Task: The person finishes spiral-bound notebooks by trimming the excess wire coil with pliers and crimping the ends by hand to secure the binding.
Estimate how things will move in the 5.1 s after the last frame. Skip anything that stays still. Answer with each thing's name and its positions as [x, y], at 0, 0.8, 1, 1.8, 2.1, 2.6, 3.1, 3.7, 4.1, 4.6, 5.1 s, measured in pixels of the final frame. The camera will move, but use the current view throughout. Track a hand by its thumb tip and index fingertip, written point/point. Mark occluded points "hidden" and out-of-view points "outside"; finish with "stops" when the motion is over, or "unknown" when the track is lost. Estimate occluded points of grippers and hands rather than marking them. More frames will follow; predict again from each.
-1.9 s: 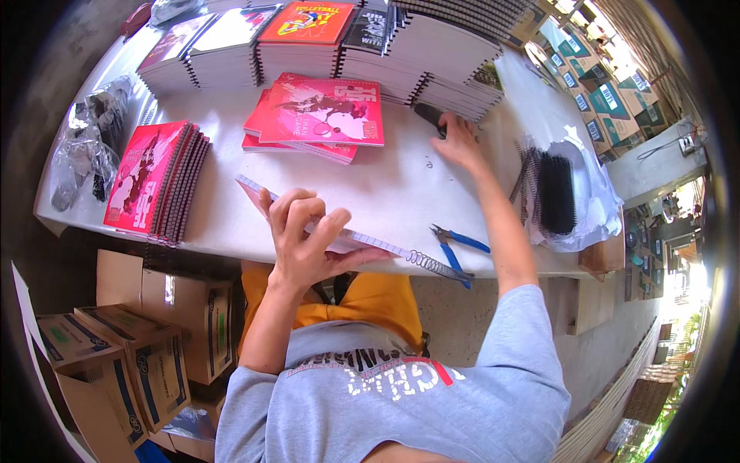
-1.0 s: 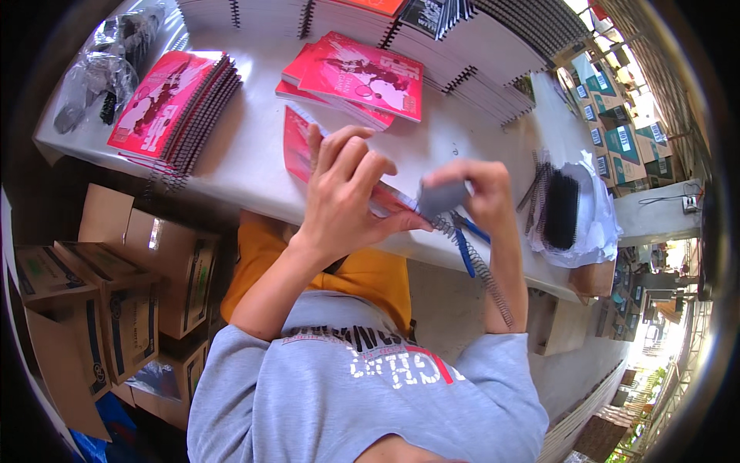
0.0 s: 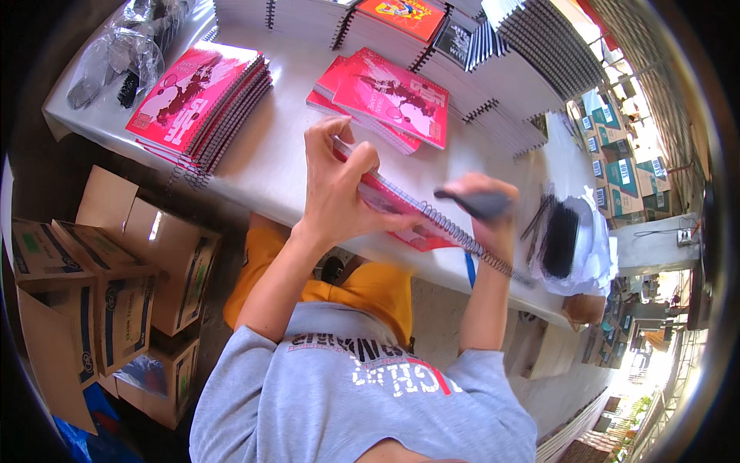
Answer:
black rubber pad: [478, 203] [411, 183] [406, 192] [444, 185] [407, 186] [402, 160] [492, 187] stops
blue-handled pliers: [471, 266] [471, 266] [471, 266] [471, 266] [471, 266] [471, 266] [471, 266] [508, 264] [449, 246] [424, 265] [486, 255]
pink notebook: [395, 206] [390, 219] [392, 216] [415, 226] [423, 232] [429, 231] [428, 217] [433, 190] [442, 195] [446, 186] [416, 201]
black spiral coil: [465, 238] [456, 245] [452, 238] [439, 225] [445, 234] [444, 226] [461, 207] [458, 168] [462, 178] [471, 175] [441, 166]
left hand: [415, 214]/[366, 173] [401, 222]/[350, 172] [400, 221]/[348, 170] [411, 221]/[345, 152] [420, 220]/[356, 154] [421, 225]/[370, 150] [390, 169]/[385, 153] [400, 178]/[390, 155] [405, 191]/[406, 169] [406, 204]/[422, 179] [349, 150]/[360, 141]
right hand: [451, 190]/[442, 179] [421, 183]/[408, 171] [414, 188]/[399, 174] [419, 180]/[412, 168] [407, 176]/[397, 161] [405, 165]/[393, 152] [534, 227]/[548, 211] [495, 267]/[511, 250] [431, 265]/[451, 225] [435, 268]/[415, 254] [467, 244]/[497, 227]

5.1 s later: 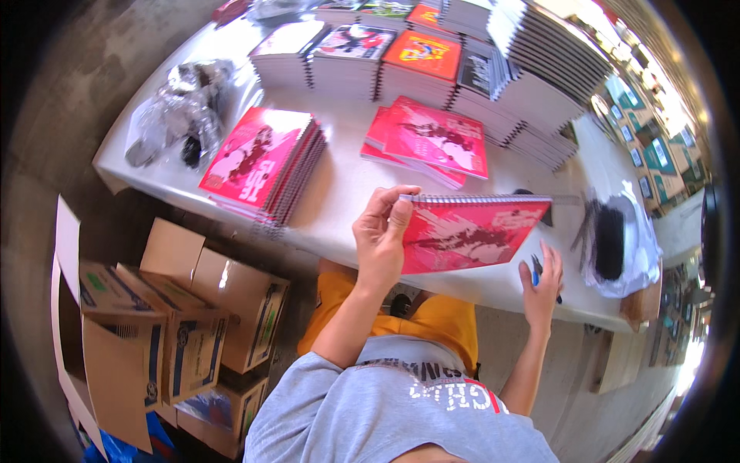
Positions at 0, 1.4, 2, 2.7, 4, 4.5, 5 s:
blue-handled pliers: [539, 273] [541, 295] stops
pink notebook: [468, 233] [261, 155] stops
pink notebook: [436, 138] [432, 135] [460, 217] [449, 222] [425, 221] [420, 223] [427, 220]
black spiral coil: hidden hidden hidden hidden [535, 246] [522, 244] [521, 250]
left hand: [409, 198]/[416, 188] [183, 202]/[179, 186] [423, 208]/[408, 161] [480, 227]/[481, 220] [497, 248]/[482, 220] [495, 251]/[482, 214] [505, 250]/[479, 225]
right hand: [521, 266]/[546, 246] [454, 107]/[475, 93] [497, 233]/[506, 223] [567, 232]/[583, 213] [532, 250]/[531, 231] [516, 251]/[515, 232] [521, 256]/[519, 241]

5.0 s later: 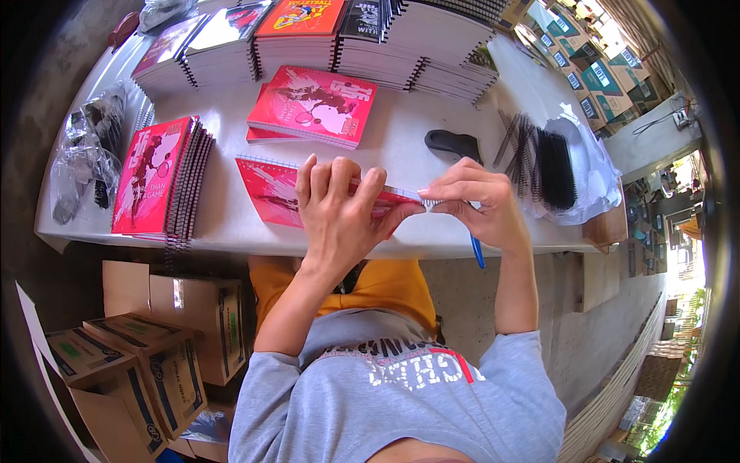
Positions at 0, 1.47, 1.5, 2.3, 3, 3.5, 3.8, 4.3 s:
black rubber pad: [453, 144] [461, 242] [449, 227] [462, 224] [407, 215] [333, 182] [321, 162] [552, 67]
pink notebook: [318, 194] [324, 217] [325, 215] [316, 209] [337, 209] [342, 215] [348, 210] [351, 191]
black spiral coil: [432, 204] [439, 248] [447, 251] [429, 237] [395, 215] [382, 211] [379, 196] [381, 160]
left hand: [415, 207]/[374, 186] [409, 234]/[354, 225] [408, 235]/[351, 226] [412, 237]/[365, 187] [354, 212]/[280, 176] [342, 216]/[264, 180] [343, 203]/[267, 176] [356, 186]/[306, 186]
right hand: [436, 208]/[425, 194] [457, 204]/[441, 198] [438, 217]/[420, 219] [429, 213]/[428, 205] [374, 191]/[361, 186] [340, 181]/[316, 174] [331, 156]/[310, 152] [557, 96]/[546, 82]

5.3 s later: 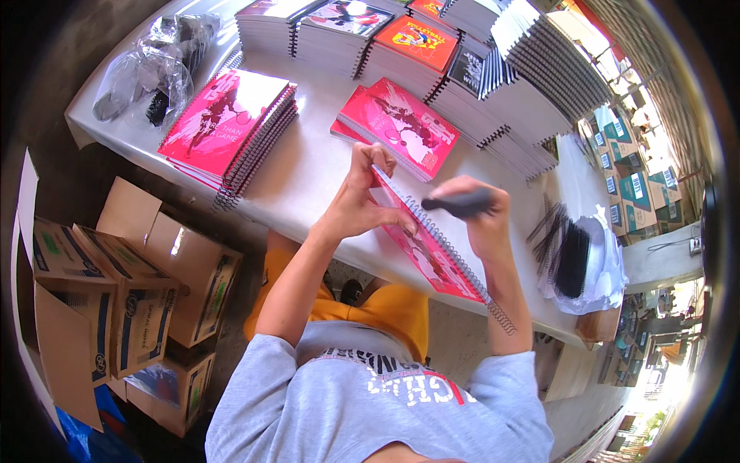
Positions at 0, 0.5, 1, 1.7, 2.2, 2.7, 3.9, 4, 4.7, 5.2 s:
black rubber pad: [461, 204] [425, 210] [469, 163] stops
blue-handled pliers: [500, 293] [500, 293] [500, 293] [460, 250] [439, 264] [497, 278] stops
pink notebook: [428, 243] [434, 244] [434, 231] [445, 177] [459, 181] [413, 194] [222, 112] stops
pink notebook: [400, 126] [400, 126] [400, 126] [400, 126] [400, 126] [400, 126] [400, 126] [400, 126] [398, 124] [424, 111]
black spiral coil: [453, 255] [455, 248] [445, 223] [459, 163] [469, 170] [428, 162] hidden hidden hidden hidden
left hand: [417, 228]/[379, 164] [418, 227]/[380, 162] [407, 189]/[392, 166] [417, 196]/[421, 165] [410, 213]/[434, 176] [340, 170]/[283, 126] [172, 136]/[162, 129] [182, 137]/[172, 129] [151, 139]/[131, 138] [319, 139]/[284, 102]
right hand: [444, 203]/[438, 191] [426, 195]/[416, 180] [486, 190]/[500, 164] [444, 260]/[466, 232] [443, 258]/[432, 238] [460, 240]/[486, 215] [274, 92]/[297, 68] [276, 96]/[294, 71] [425, 132]/[454, 131] [467, 98]/[474, 95]

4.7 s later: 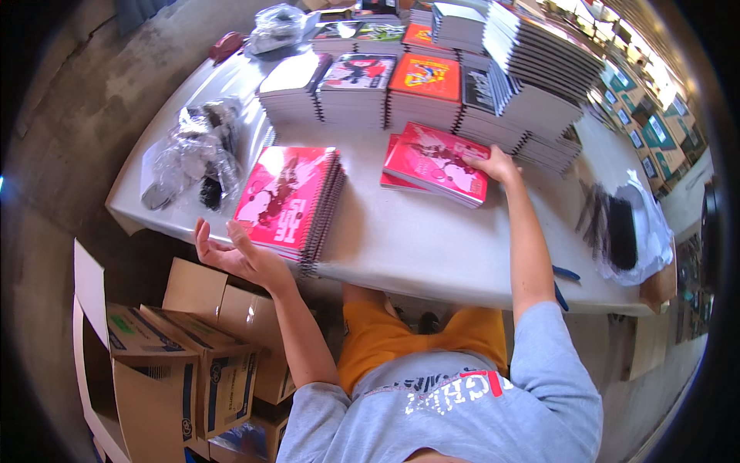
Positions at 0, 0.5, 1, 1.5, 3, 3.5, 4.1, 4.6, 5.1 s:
pink notebook: [439, 161] [460, 146] [474, 243] [458, 245] [455, 246] [454, 247] [452, 252] [449, 256] [448, 259]
black spiral coil: hidden hidden hidden hidden [548, 255] [543, 261] [551, 264] [537, 269] [537, 277]
left hand: [229, 222]/[207, 223] [383, 198]/[346, 173] [441, 246]/[410, 213] [442, 252]/[403, 216] [508, 267]/[505, 240] [510, 266]/[506, 250] [510, 270]/[508, 241] [510, 270]/[501, 249] [503, 271]/[479, 258]
right hand: [465, 161]/[489, 152] [492, 122]/[497, 116] [497, 263]/[528, 227] [487, 269]/[504, 248] [546, 262]/[538, 244] [533, 270]/[532, 255] [541, 274]/[538, 270] [541, 279]/[533, 262] [539, 272]/[530, 266]

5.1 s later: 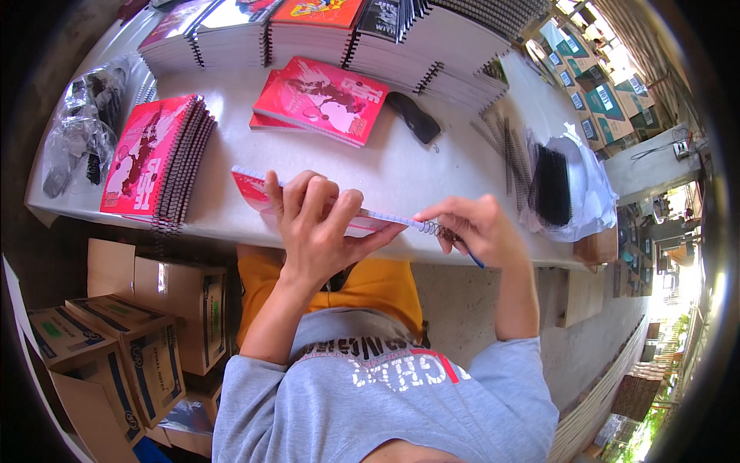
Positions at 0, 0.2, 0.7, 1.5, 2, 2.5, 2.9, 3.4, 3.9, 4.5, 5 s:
black rubber pad: [413, 117] [413, 117] [517, 208] [392, 198] [420, 217] [433, 204] [355, 166] [352, 153] [263, 206] [440, 133] [440, 133]
blue-handled pliers: [474, 256] [474, 256] [474, 256] [474, 256] [474, 256] [474, 256] [474, 256] [474, 256] [474, 256] [474, 256] [379, 231]
pink notebook: [318, 208] [320, 208] [315, 209] [301, 201] [321, 208] [327, 214] [337, 220] [339, 219] [346, 224] [338, 162] [353, 158]
black spiral coil: [439, 230] [448, 273] [445, 265] [446, 263] [465, 257] [419, 235] [396, 222] [376, 214] [370, 220] [354, 147] [367, 140]
left hand: [392, 222]/[355, 207] [390, 230]/[353, 212] [395, 230]/[346, 221] [384, 240]/[346, 184] [352, 216]/[290, 197] [364, 224]/[298, 194] [348, 218]/[284, 186] [329, 209]/[265, 173] [329, 214]/[259, 167] [297, 177]/[280, 157] [327, 188]/[325, 165]
right hand: [441, 224]/[430, 216] [434, 120]/[432, 95] [470, 193]/[468, 190] [407, 204]/[391, 192] [397, 210]/[387, 201] [381, 193]/[367, 185] [369, 164]/[353, 152] [343, 165]/[323, 149] [294, 174]/[276, 160] [463, 234]/[487, 203] [371, 249]/[377, 209]

